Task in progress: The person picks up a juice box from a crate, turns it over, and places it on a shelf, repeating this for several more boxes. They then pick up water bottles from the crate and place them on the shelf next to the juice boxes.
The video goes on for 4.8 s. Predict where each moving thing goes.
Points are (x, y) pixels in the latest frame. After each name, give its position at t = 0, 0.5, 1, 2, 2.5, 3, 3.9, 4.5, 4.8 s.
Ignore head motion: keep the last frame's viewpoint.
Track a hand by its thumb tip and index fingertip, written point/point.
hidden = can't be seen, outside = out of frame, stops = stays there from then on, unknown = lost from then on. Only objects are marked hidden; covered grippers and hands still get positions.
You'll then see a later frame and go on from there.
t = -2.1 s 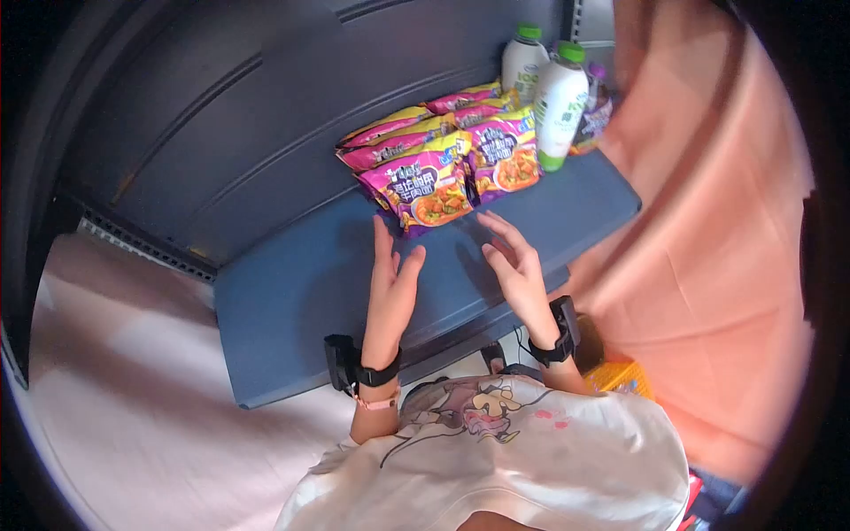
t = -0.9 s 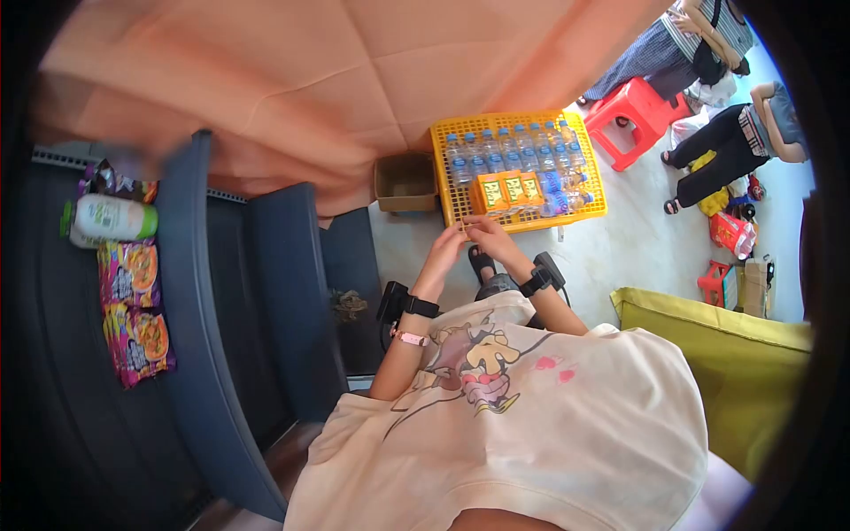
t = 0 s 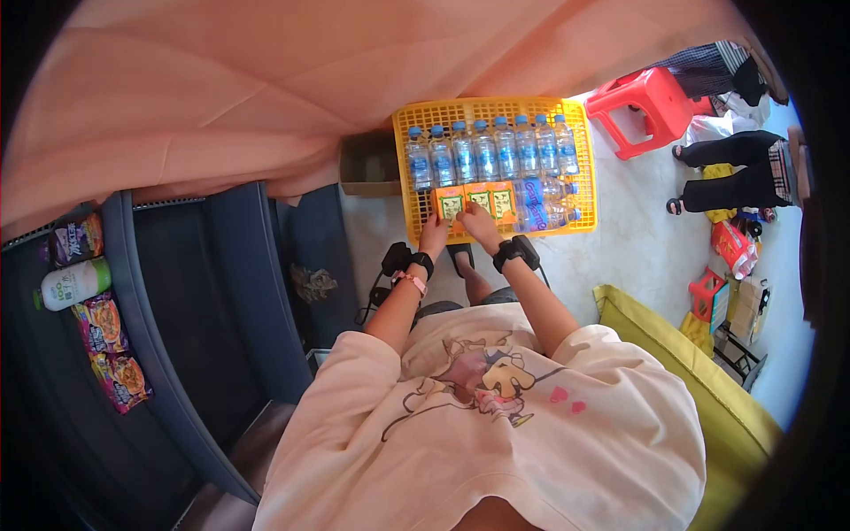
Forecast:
orange juice box: (450, 204) (446, 206) (419, 226) (186, 465) (181, 467) (147, 436) (138, 411) stops
left hand: (446, 218)/(446, 211) (443, 214)/(435, 196) (414, 234)/(416, 214) (213, 475)/(189, 476) (201, 487)/(186, 472) (153, 443)/(145, 436) (143, 434)/(135, 425) (281, 323)/(284, 295) (403, 277)/(411, 259)
right hand: (458, 215)/(460, 208) (451, 215)/(460, 209) (429, 244)/(435, 214) (210, 474)/(176, 465) (188, 479)/(177, 461) (151, 445)/(147, 439) (137, 439)/(142, 440) (282, 314)/(277, 299) (399, 275)/(392, 271)

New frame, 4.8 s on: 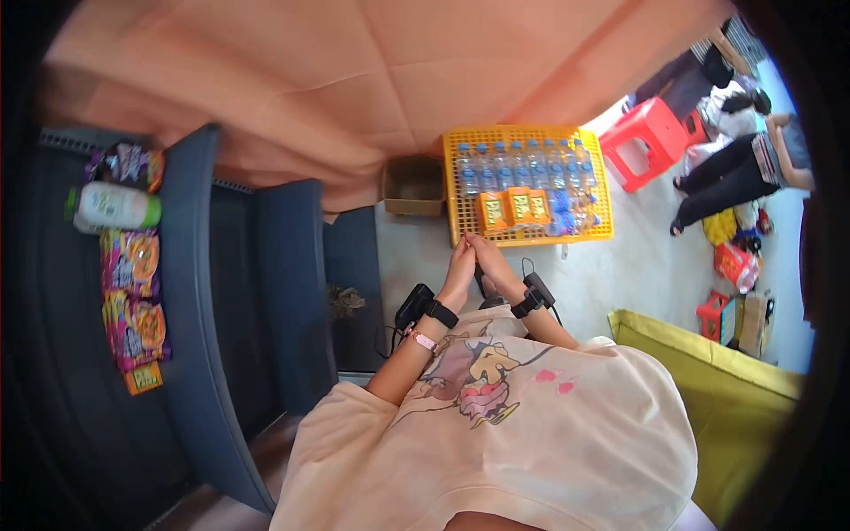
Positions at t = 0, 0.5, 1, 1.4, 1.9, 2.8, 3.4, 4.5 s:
orange juice box: (519, 206) (519, 206) (516, 202) (482, 213) (294, 280) (184, 430) (147, 395) (149, 382)
left hand: (472, 240)/(477, 229) (519, 218)/(522, 217) (522, 216)/(518, 203) (487, 227)/(481, 207) (319, 318)/(282, 283) (213, 447)/(185, 443) (159, 398)/(150, 399) (219, 357)/(198, 334)
right hand: (471, 235)/(460, 239) (534, 209)/(530, 211) (525, 211)/(524, 203) (496, 222)/(494, 202) (333, 299)/(298, 257) (211, 443)/(180, 415) (156, 404)/(149, 401) (207, 361)/(203, 336)

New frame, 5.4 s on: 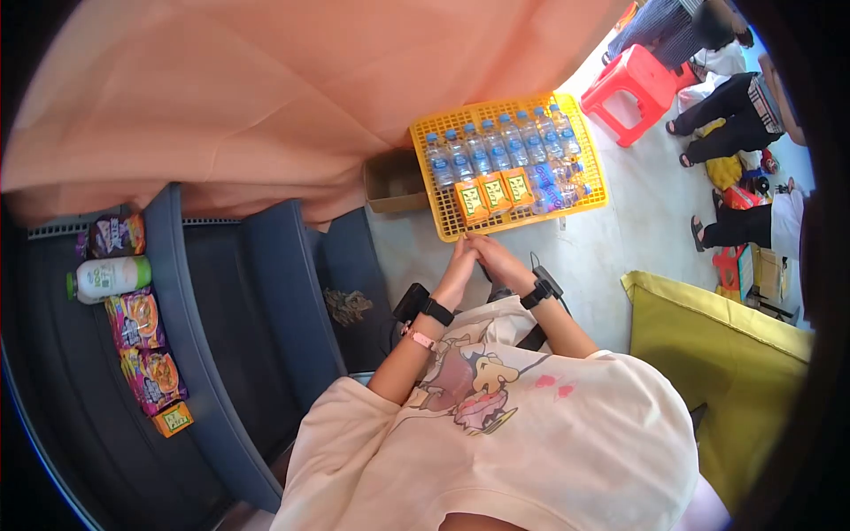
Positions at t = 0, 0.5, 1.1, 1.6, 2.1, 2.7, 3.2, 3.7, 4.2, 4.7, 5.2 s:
orange juice box: (470, 199) (470, 199) (465, 200) (465, 205) (400, 236) (211, 396) (201, 452) (194, 443) (175, 423) stops
left hand: (477, 249)/(468, 229) (470, 223)/(468, 208) (465, 217)/(458, 210) (468, 213)/(457, 202) (408, 248)/(392, 233) (246, 410)/(207, 414) (226, 460)/(201, 465) (214, 453)/(201, 447) (189, 430)/(182, 426) (194, 429)/(181, 430) (309, 307)/(290, 287)
right hand: (470, 242)/(459, 240) (471, 213)/(481, 203) (473, 212)/(488, 208) (472, 216)/(470, 207) (417, 247)/(412, 222) (253, 403)/(209, 381) (222, 453)/(190, 442) (207, 455)/(183, 435) (186, 432)/(163, 415) (198, 431)/(182, 422) (311, 310)/(296, 295)

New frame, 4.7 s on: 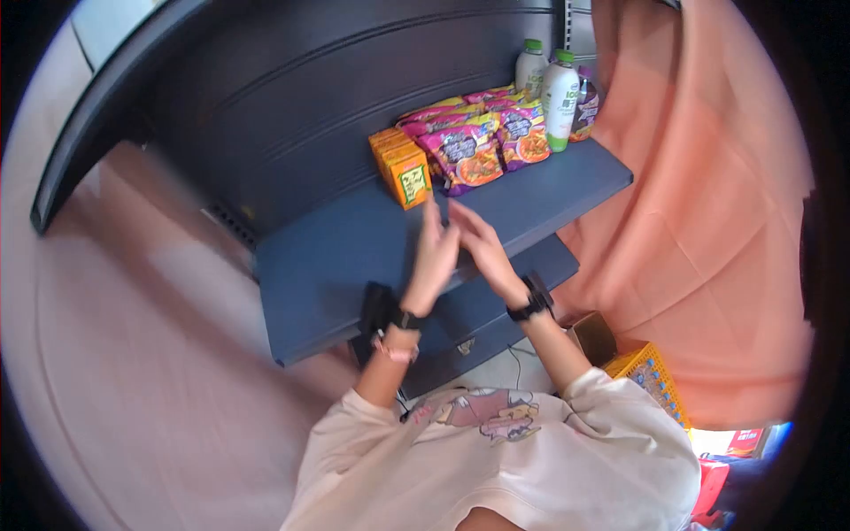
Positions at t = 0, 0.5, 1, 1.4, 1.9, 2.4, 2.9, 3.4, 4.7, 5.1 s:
orange juice box: (631, 423) (631, 423) (631, 423) (631, 423) (633, 420) (623, 419) (615, 424) (602, 367) (380, 269) (357, 193)
left hand: (453, 222)/(428, 193) (609, 344)/(607, 319) (628, 430)/(625, 406) (644, 437)/(637, 424) (641, 425)/(629, 425) (631, 420)/(620, 423) (619, 417)/(615, 417) (599, 369)/(597, 354) (390, 313)/(365, 285) (372, 211)/(356, 198)
right hand: (458, 231)/(453, 201) (600, 344)/(604, 325) (612, 415)/(611, 409) (624, 430)/(627, 428) (627, 427)/(627, 431) (619, 429)/(619, 431) (616, 435)/(619, 425) (601, 386)/(609, 366) (408, 306)/(392, 255) (374, 217)/(359, 194)

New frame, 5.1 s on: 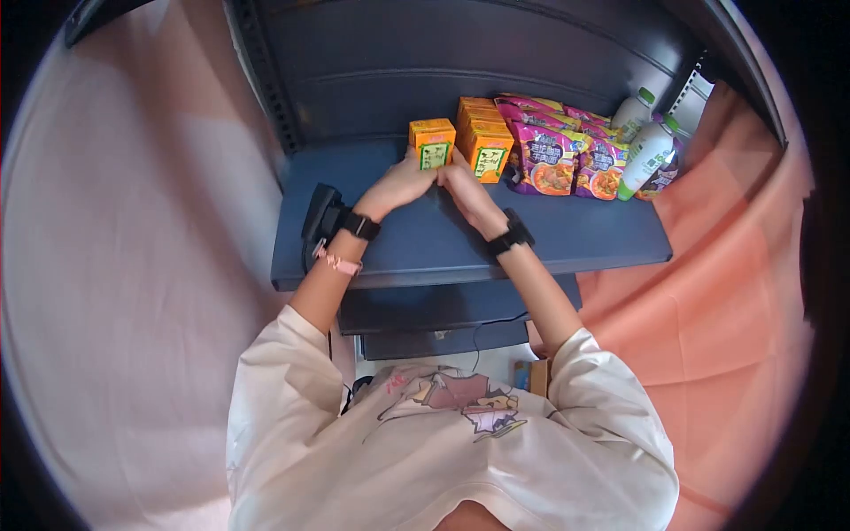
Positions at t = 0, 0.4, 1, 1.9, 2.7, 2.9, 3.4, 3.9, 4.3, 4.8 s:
orange juice box: (432, 145) (443, 119) stops
orange juice box: (557, 482) (557, 482) (557, 482) (557, 482) (557, 482) (559, 481) (552, 477) (571, 471) (589, 439) (553, 375)
left hand: (442, 170)/(426, 148) (439, 136)/(442, 121) (563, 237)/(553, 192) (563, 453)/(556, 455) (569, 493)/(561, 494) (566, 490)/(559, 490) (569, 486)/(566, 475) (579, 478)/(581, 460) (597, 452)/(608, 430) (558, 407)/(556, 364)
right hand: (441, 177)/(432, 146) (435, 140)/(424, 134) (559, 249)/(557, 210) (553, 447)/(552, 438) (556, 485)/(556, 482) (559, 486)/(558, 489) (555, 479)/(553, 480) (574, 475)/(578, 479) (586, 447)/(597, 444) (550, 398)/(572, 380)

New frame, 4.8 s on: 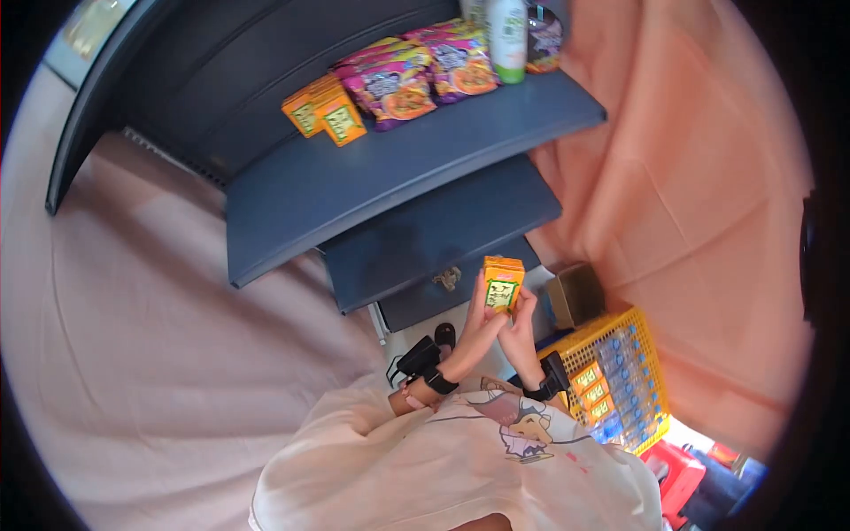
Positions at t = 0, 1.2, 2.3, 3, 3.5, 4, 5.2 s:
orange juice box: (501, 285) (291, 197) (296, 149) (300, 116) (304, 124) stops
left hand: (501, 317)/(483, 271) (291, 224)/(263, 195) (296, 163)/(287, 151) (301, 125)/(302, 119) (357, 187)/(352, 164) (491, 278)/(496, 256) (594, 384)/(592, 383)
right hand: (492, 309)/(518, 283) (304, 225)/(292, 182) (301, 164)/(309, 143) (295, 133)/(292, 130) (356, 196)/(362, 171) (480, 273)/(493, 260) (581, 378)/(585, 381)

